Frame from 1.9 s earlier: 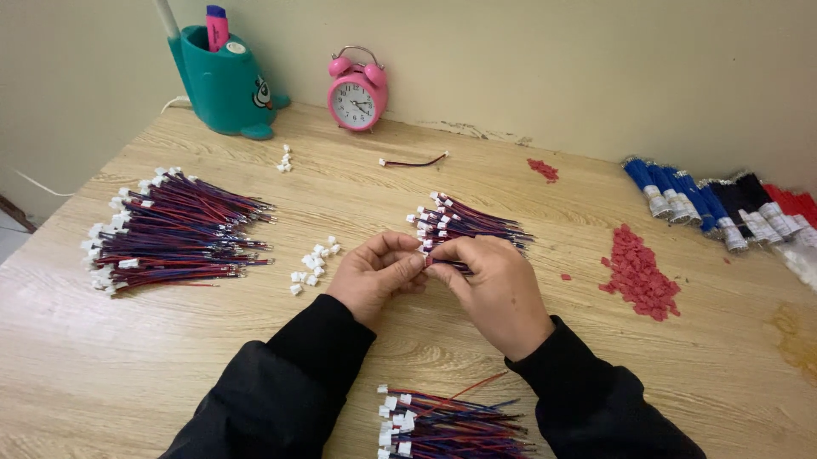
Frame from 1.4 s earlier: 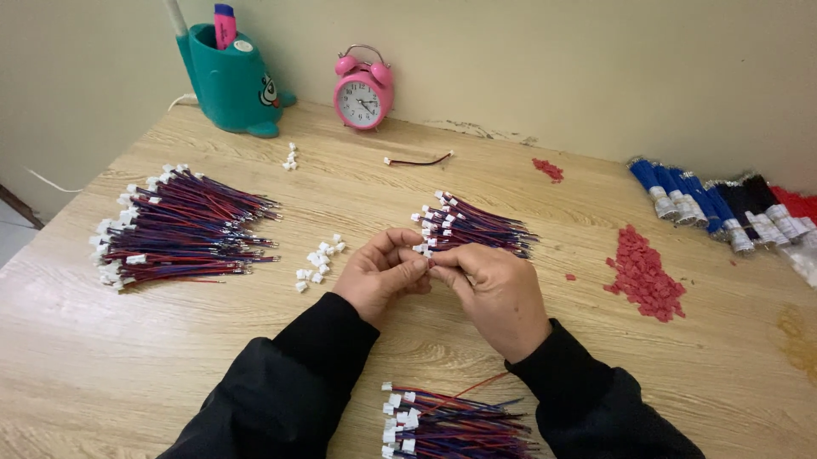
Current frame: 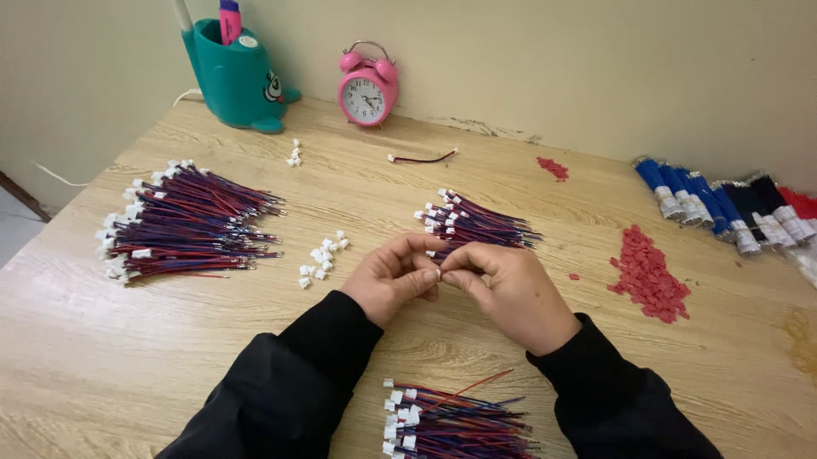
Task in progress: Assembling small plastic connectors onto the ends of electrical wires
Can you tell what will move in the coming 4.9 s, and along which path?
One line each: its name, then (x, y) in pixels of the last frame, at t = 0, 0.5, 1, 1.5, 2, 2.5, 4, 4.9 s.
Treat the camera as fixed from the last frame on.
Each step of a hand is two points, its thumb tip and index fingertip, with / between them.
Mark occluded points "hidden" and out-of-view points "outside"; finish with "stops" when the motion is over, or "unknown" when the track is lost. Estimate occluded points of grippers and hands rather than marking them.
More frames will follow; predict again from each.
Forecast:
two-wire lead with white connector: (444, 272) (445, 274) (447, 273) (476, 276) hidden hidden hidden hidden
two-wire lead with white connector: hidden hidden hidden hidden (498, 349) (493, 313) (455, 271) (448, 271)
left hand: (438, 274)/(441, 243) (439, 275)/(447, 245) (441, 270)/(444, 239) (444, 267)/(443, 241) (455, 270)/(465, 273) (450, 288)/(452, 275) (449, 272)/(449, 261) (443, 270)/(444, 264)
right hand: (445, 272)/(440, 268) (442, 276)/(442, 271) (450, 274)/(440, 264) (439, 414)/(455, 396) (495, 328)/(492, 323) (590, 275)/(586, 266) (457, 271)/(453, 256) (449, 269)/(444, 266)

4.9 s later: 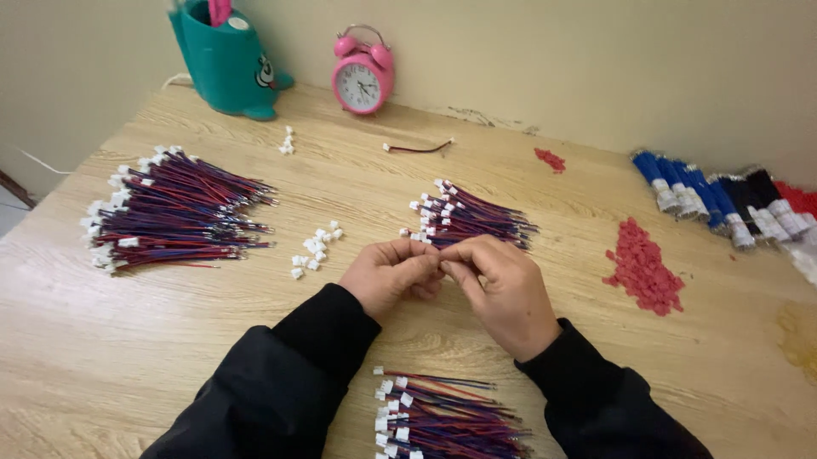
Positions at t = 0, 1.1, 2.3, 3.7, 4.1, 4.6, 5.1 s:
left hand: (437, 261)/(439, 256) (436, 259)/(438, 253) (431, 255)/(433, 237) (436, 271)/(437, 241) (443, 269)/(446, 241) (439, 258)/(441, 233) (447, 265)/(445, 233)
right hand: (443, 260)/(438, 257) (436, 265)/(433, 250) (440, 265)/(434, 255) (447, 277)/(442, 267) (447, 275)/(445, 265) (444, 269)/(437, 263) (445, 276)/(442, 271)

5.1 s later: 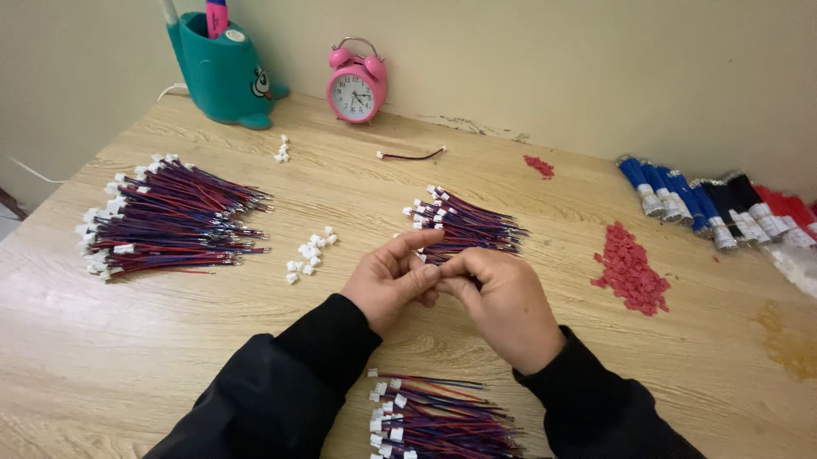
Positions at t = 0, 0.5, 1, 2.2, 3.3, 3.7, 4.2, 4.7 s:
two-wire lead with white connector: hidden hidden hidden (456, 286) (472, 285) (473, 287) (472, 287) (448, 266)
left hand: (439, 268)/(438, 238) (435, 268)/(435, 235) (434, 260)/(434, 239) (434, 269)/(441, 261) (437, 274)/(439, 264) (437, 275)/(438, 265) (435, 275)/(438, 263) (429, 257)/(430, 245)
right hand: (437, 279)/(435, 274) (448, 277)/(437, 273) (437, 285)/(431, 267) (478, 293)/(479, 290) (582, 281)/(583, 281) (587, 275)/(589, 277) (580, 275)/(583, 280) (468, 276)/(459, 248)

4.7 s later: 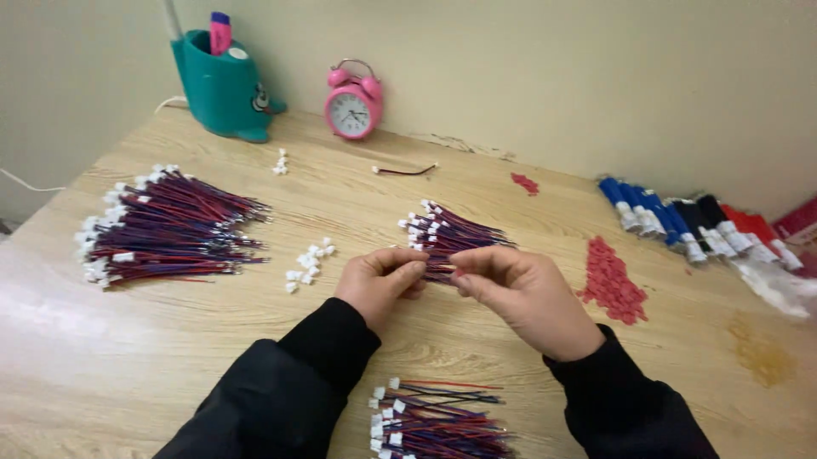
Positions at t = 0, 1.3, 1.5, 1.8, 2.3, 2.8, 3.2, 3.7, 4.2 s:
two-wire lead with white connector: (440, 275) (427, 263) (427, 264) (425, 262) (426, 266) (427, 266) (427, 267) (452, 277) hidden
small red plastic clip: (454, 270) (422, 262) (423, 264) (422, 261) (422, 264) (424, 265) hidden hidden hidden
left hand: (422, 267)/(423, 256) (411, 258)/(412, 240) (412, 259)/(413, 241) (411, 256)/(412, 236) (411, 263)/(411, 246) (413, 267)/(415, 246) (414, 262)/(411, 243) (422, 269)/(418, 241) (430, 278)/(434, 285)
right hand: (461, 284)/(452, 258) (418, 270)/(421, 259) (420, 270)/(420, 262) (419, 268)/(419, 257) (420, 271)/(419, 263) (421, 274)/(421, 263) (429, 270)/(420, 262) (429, 346)/(432, 329) (455, 316)/(461, 310)

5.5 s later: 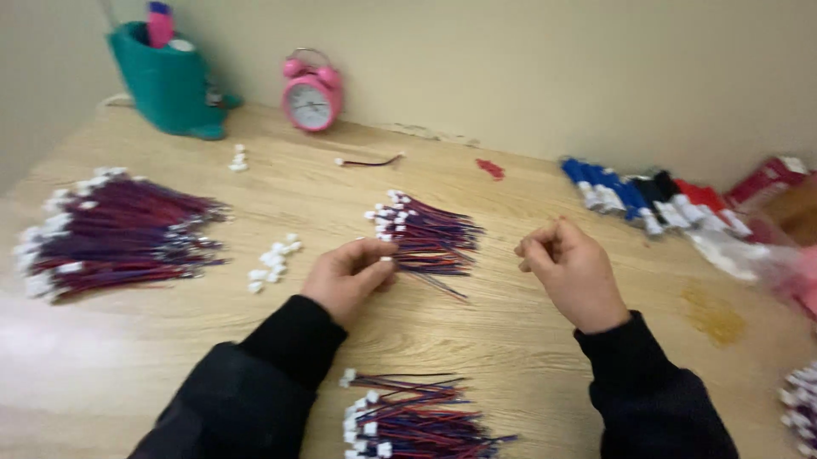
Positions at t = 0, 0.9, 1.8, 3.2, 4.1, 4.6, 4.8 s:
two-wire lead with white connector: (428, 280) (402, 255) (405, 259) (398, 264) (427, 264) hidden hidden
two-wire lead with white connector: hidden hidden hidden hidden hidden (399, 332) (413, 305)
splayed two-wire lead with white connector: hidden hidden hidden hidden hidden (403, 350) (419, 336)
left hand: (392, 267)/(395, 250) (382, 253)/(381, 235) (383, 256)/(382, 233) (389, 261)/(394, 236) (378, 249)/(381, 243) (387, 252)/(390, 239) (401, 270)/(406, 267)
right hand: (527, 246)/(527, 241) (396, 257)/(391, 247) (389, 262)/(391, 249) (390, 269)/(389, 261) (382, 385)/(399, 359) (402, 334)/(411, 333) (421, 310)/(423, 308)

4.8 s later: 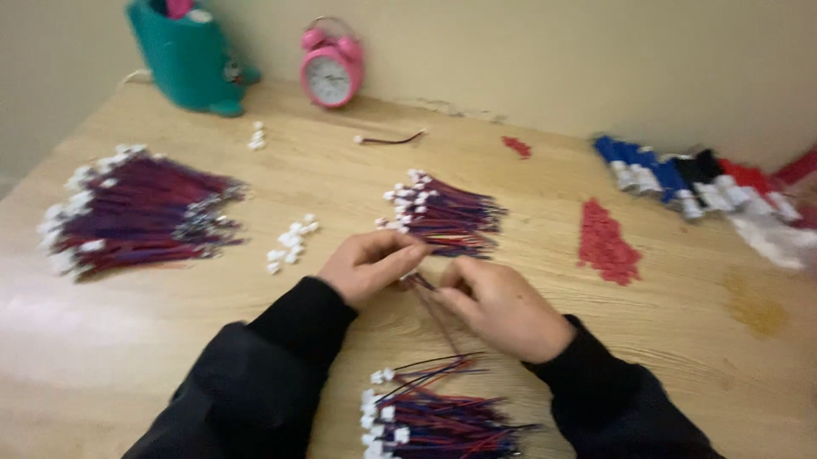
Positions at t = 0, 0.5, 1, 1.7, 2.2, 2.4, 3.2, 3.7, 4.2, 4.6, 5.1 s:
two-wire lead with white connector: (431, 287) (450, 323) (454, 281) (450, 277) (427, 251) (415, 244) (419, 244) (419, 242) (415, 237) (420, 241) (419, 245)
splayed two-wire lead with white connector: (438, 319) (433, 328) (420, 334) stops
small red plastic clip: hidden hidden hidden hidden hidden (415, 250) (407, 238) (406, 239) (406, 236) hidden hidden
left hand: (419, 251)/(424, 249) (414, 280)/(418, 273) (413, 254)/(414, 254) (406, 249)/(409, 246) (405, 234)/(403, 241) (400, 231)/(400, 235) (400, 226)/(404, 223) (399, 229)/(403, 244) (400, 231)/(401, 244) (413, 236)/(414, 243) (408, 235)/(410, 246)
right hand: (440, 293)/(442, 290) (584, 269)/(580, 258) (582, 267)/(582, 263) (582, 249)/(583, 242) (444, 273)/(439, 257) (412, 258)/(413, 241) (401, 245)/(400, 234) (397, 246)/(402, 232) (407, 243)/(400, 234) (415, 242)/(415, 236) (417, 245)/(413, 238)

